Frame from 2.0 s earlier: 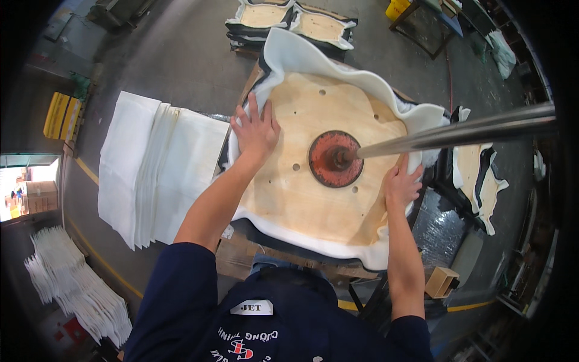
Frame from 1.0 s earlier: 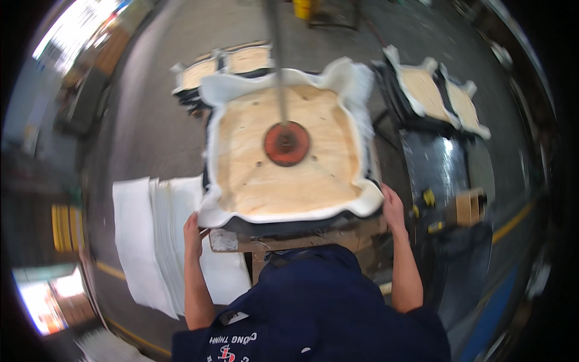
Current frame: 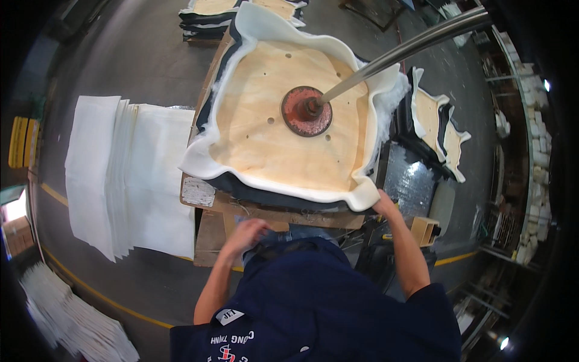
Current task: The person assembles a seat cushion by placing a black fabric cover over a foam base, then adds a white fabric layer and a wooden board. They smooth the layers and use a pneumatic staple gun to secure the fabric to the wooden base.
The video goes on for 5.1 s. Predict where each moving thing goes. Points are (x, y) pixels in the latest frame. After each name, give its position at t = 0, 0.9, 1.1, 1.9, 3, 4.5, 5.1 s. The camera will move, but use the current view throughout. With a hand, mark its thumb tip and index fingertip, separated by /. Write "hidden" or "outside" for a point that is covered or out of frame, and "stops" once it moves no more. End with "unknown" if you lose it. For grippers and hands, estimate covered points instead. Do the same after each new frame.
left hand: (262, 221)/(268, 228) (343, 202)/(345, 215) (345, 205)/(340, 219) (331, 203)/(328, 211) (332, 207)/(320, 217) (243, 240)/(246, 237) (279, 226)/(279, 231)
right hand: (365, 197)/(366, 198) (352, 194)/(350, 205) (355, 194)/(351, 203) (347, 186)/(345, 192) (359, 190)/(359, 200) (388, 177)/(390, 192) (309, 231)/(303, 238)

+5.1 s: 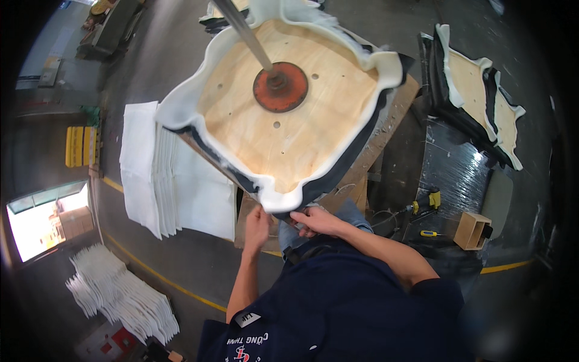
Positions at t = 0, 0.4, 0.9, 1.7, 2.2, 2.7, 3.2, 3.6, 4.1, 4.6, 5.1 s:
left hand: (266, 205)/(269, 212) (301, 207)/(307, 218) (306, 195)/(317, 208) (308, 211)/(312, 227) (310, 214)/(317, 232) (274, 209)/(278, 205) (317, 202)/(327, 207) (311, 190)/(313, 197) (317, 199)/(322, 212) (326, 200)/(334, 213) (251, 203)/(259, 201)
right hand: (294, 214)/(294, 222) (320, 202)/(320, 215) (317, 210)/(319, 217) (324, 201)/(324, 215) (368, 186)/(361, 189) (338, 194)/(333, 200) (336, 199)/(328, 207) (320, 193)/(319, 205) (325, 204)/(328, 219) (373, 174)/(377, 190) (330, 190)/(324, 196)

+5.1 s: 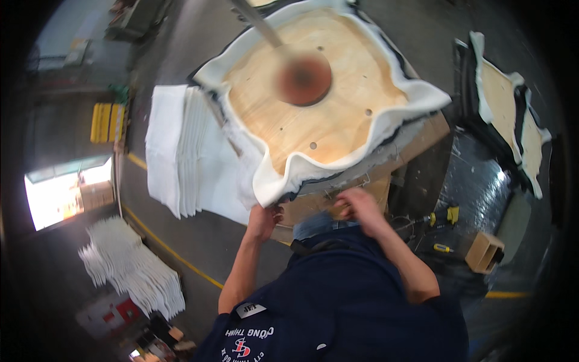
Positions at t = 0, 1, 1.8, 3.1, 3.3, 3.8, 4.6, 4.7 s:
left hand: (270, 196)/(279, 194) (323, 203)/(329, 211) (324, 210)/(329, 210) (325, 214)/(330, 190) (325, 218)/(329, 203) (320, 213)/(324, 196) (275, 207)/(269, 203) (301, 208)/(297, 198)
right hand: (349, 193)/(342, 197) (344, 190)/(328, 208) (343, 200)/(336, 209) (341, 188)/(344, 207) (339, 201)/(343, 216) (328, 199)/(328, 215) (341, 181)/(333, 172) (331, 182)/(327, 175)

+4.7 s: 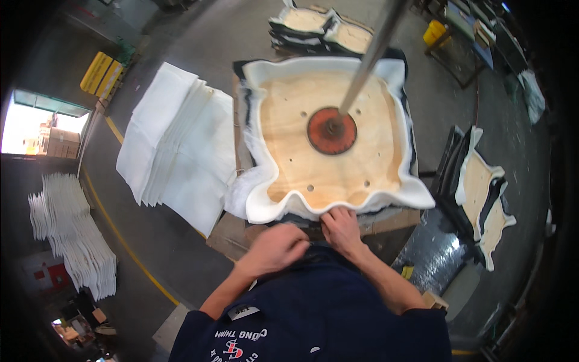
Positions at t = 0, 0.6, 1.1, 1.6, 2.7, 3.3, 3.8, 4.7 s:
left hand: (301, 244)/(300, 234) (286, 213)/(288, 204) (286, 209)/(281, 204) (297, 228)/(301, 222) (310, 218)/(304, 211) stops
right hand: (325, 226)/(325, 219) (305, 222)/(306, 212) (308, 215)/(304, 208) (324, 225)/(322, 216) (329, 223)/(332, 221) (343, 231)/(344, 223) (345, 223)/(346, 219) (348, 219)/(350, 217)

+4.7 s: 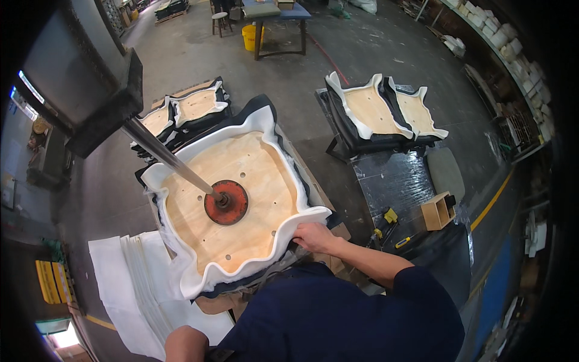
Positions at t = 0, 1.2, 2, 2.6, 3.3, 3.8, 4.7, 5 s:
right hand: (297, 242)/(298, 239) (301, 241)/(300, 237) (299, 240)/(299, 237) (302, 240)/(301, 236) (241, 299)/(241, 295) (235, 301)/(236, 298) stops

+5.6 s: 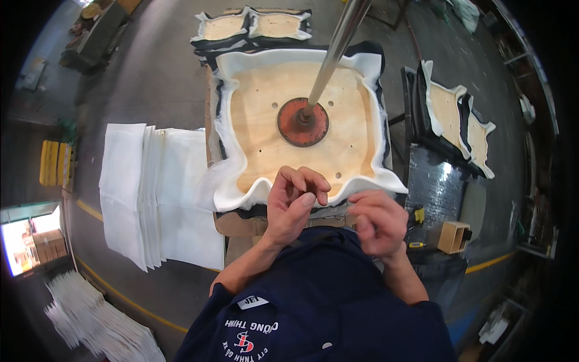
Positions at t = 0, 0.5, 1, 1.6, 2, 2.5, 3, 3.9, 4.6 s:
yellow and black pneumatic staple gun: (417, 216) (417, 216) (417, 216) (417, 215) (412, 228) (388, 224) (385, 198) (374, 167) (374, 199)
left hand: (307, 198)/(309, 192) (344, 237)/(354, 231) (321, 251)/(319, 244) (282, 268)/(282, 276) (337, 225)/(338, 194) (342, 196)/(333, 185) (349, 183)/(341, 178) (351, 167)/(341, 165) (329, 209)/(317, 185)
right hand: (356, 215)/(353, 212) (360, 254)/(356, 257) (395, 225)/(395, 225) (401, 215)/(414, 220) (408, 228)/(411, 228) (377, 233)/(385, 211) (380, 213)/(380, 185) (370, 177)/(368, 174) (360, 211)/(365, 181)

